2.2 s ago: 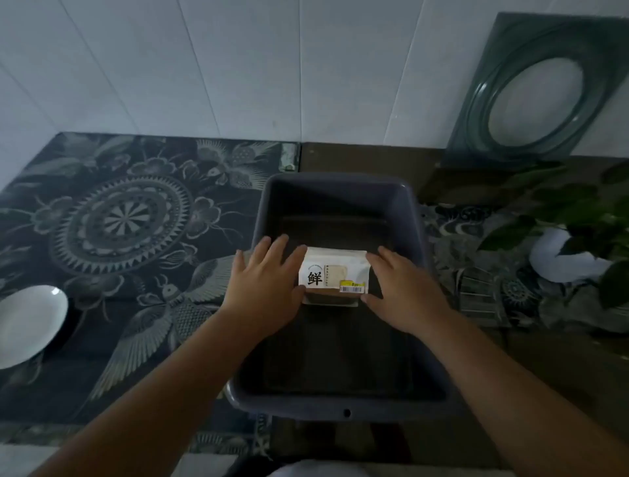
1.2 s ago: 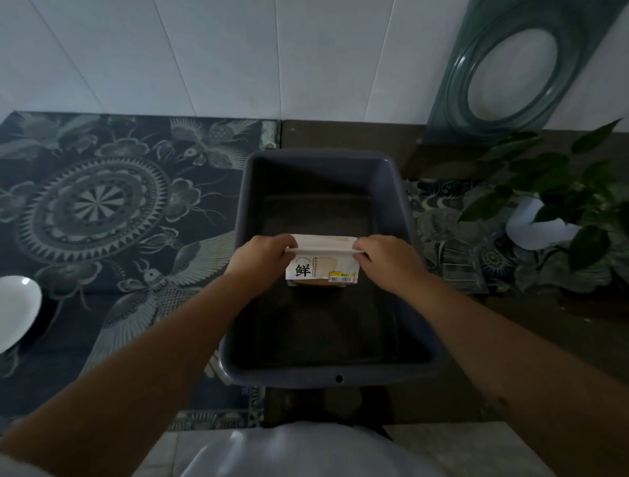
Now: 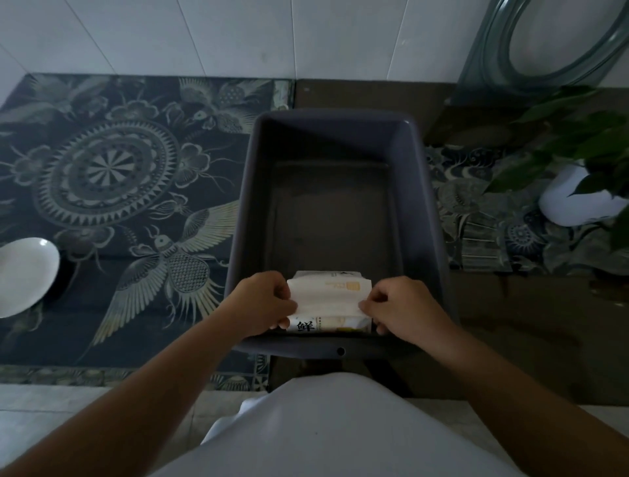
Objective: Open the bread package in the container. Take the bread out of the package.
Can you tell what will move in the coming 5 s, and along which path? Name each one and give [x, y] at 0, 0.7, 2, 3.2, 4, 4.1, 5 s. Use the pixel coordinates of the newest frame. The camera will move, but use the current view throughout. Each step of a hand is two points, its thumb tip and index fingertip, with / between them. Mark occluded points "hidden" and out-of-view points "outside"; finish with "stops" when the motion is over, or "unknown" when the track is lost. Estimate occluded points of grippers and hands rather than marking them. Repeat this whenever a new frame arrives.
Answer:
white paper bread bag: [329, 301] [327, 294] [331, 292] [327, 299] [333, 287] [330, 280] [331, 274]
left hand: [291, 304]/[287, 303] [279, 287]/[282, 283] [298, 291]/[302, 268] [305, 270]/[312, 265] [300, 313]/[312, 307] [304, 314]/[307, 313] [284, 333]/[291, 314]
right hand: [359, 302]/[364, 309] [374, 281]/[368, 289] [361, 273]/[359, 281] [342, 271]/[342, 280] [350, 244]/[345, 248] [353, 234]/[349, 238] [350, 284]/[374, 282]

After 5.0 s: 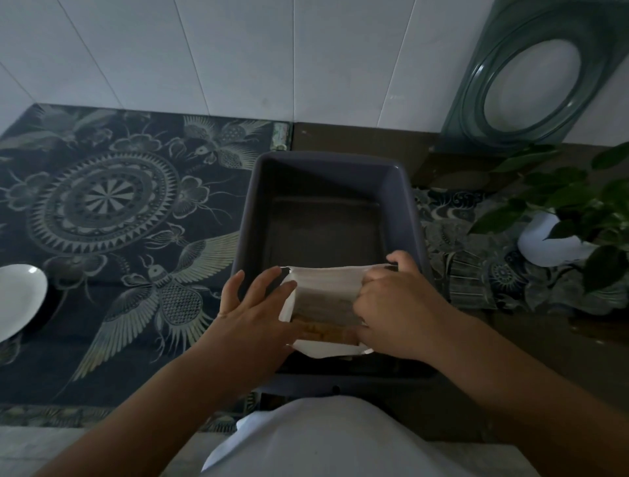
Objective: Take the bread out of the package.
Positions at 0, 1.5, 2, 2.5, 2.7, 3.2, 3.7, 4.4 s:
white paper bread bag: [329, 311] [337, 323] [339, 324] [331, 323] [326, 324] [336, 318] [329, 316] [329, 316]
stack of bread slices: [324, 332] hidden hidden hidden [294, 325] [335, 288] [332, 253] [312, 251]
left hand: [281, 370]/[289, 351] [285, 382]/[295, 366] [296, 361]/[309, 332] [317, 354]/[300, 274] [316, 338]/[297, 262] [328, 316]/[315, 253] [341, 299]/[335, 214] [296, 253]/[296, 217]
right hand: [348, 322]/[370, 320] [303, 335]/[306, 309] [301, 319]/[309, 305] [312, 328]/[312, 319] [310, 323]/[302, 299] [334, 296]/[335, 272] [322, 264]/[306, 222] [399, 225]/[402, 189]

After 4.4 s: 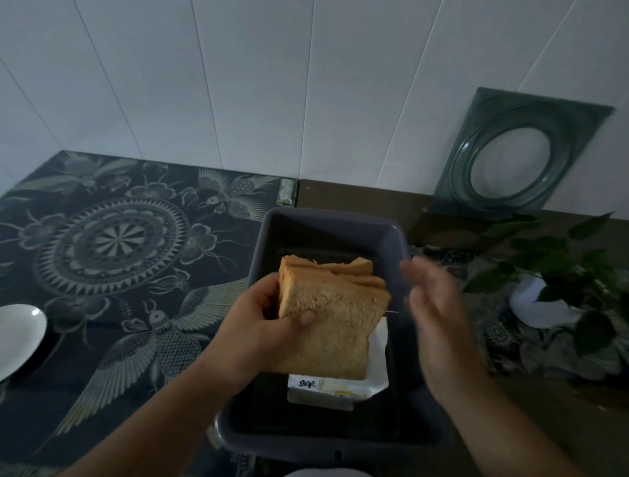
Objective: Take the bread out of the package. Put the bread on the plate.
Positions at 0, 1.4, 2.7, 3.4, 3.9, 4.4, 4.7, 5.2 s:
stack of bread slices: [331, 317] [176, 434] hidden outside outside outside outside outside
left hand: [313, 315]/[312, 279] [115, 451]/[137, 423] unknown
right hand: [406, 295]/[406, 260] [196, 415]/[202, 377] unknown

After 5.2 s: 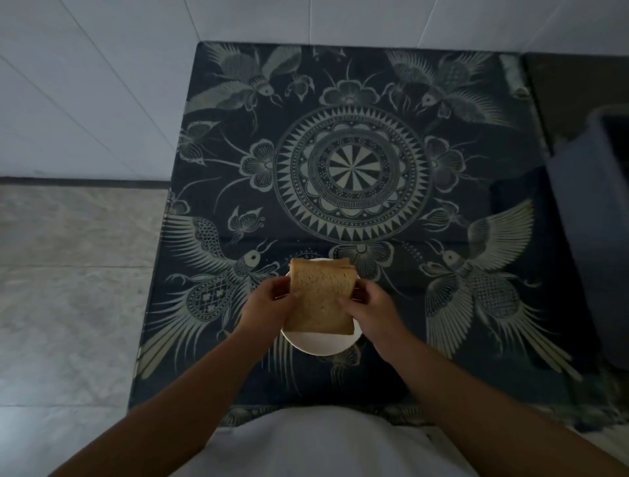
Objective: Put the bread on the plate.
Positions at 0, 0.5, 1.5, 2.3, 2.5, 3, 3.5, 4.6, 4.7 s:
left hand: [301, 293]/[293, 280] [305, 287]/[303, 272] [306, 292]/[303, 279] [305, 302]/[308, 289] [306, 300]/[308, 287] [308, 303]/[301, 280] [306, 324]/[301, 301] [305, 337]/[303, 316] [306, 340]/[304, 317]
right hand: [337, 297]/[345, 281] [335, 284]/[346, 270] [331, 293]/[345, 274] [329, 302]/[343, 275] [329, 298]/[342, 275] [330, 294]/[342, 275] [333, 314]/[340, 302] [333, 328]/[343, 314] [330, 329]/[343, 312]

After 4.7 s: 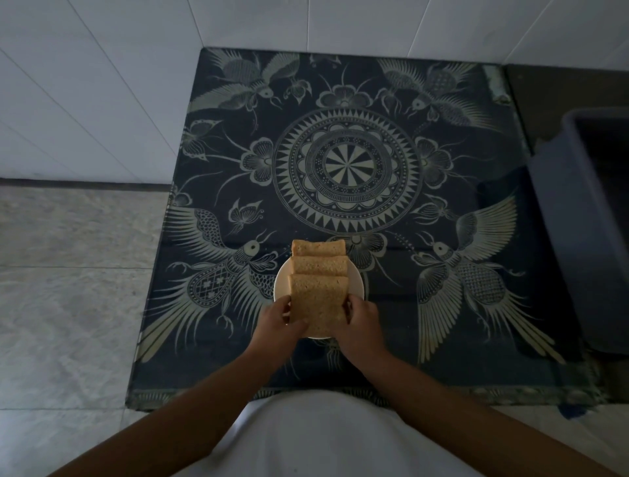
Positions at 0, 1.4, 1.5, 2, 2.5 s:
left hand: [304, 320]/[302, 299] [259, 301]/[286, 292] unknown
right hand: [327, 311]/[340, 296] [367, 287]/[356, 280] [365, 287]/[357, 281] [357, 283]/[352, 272] [347, 283]/[334, 278]

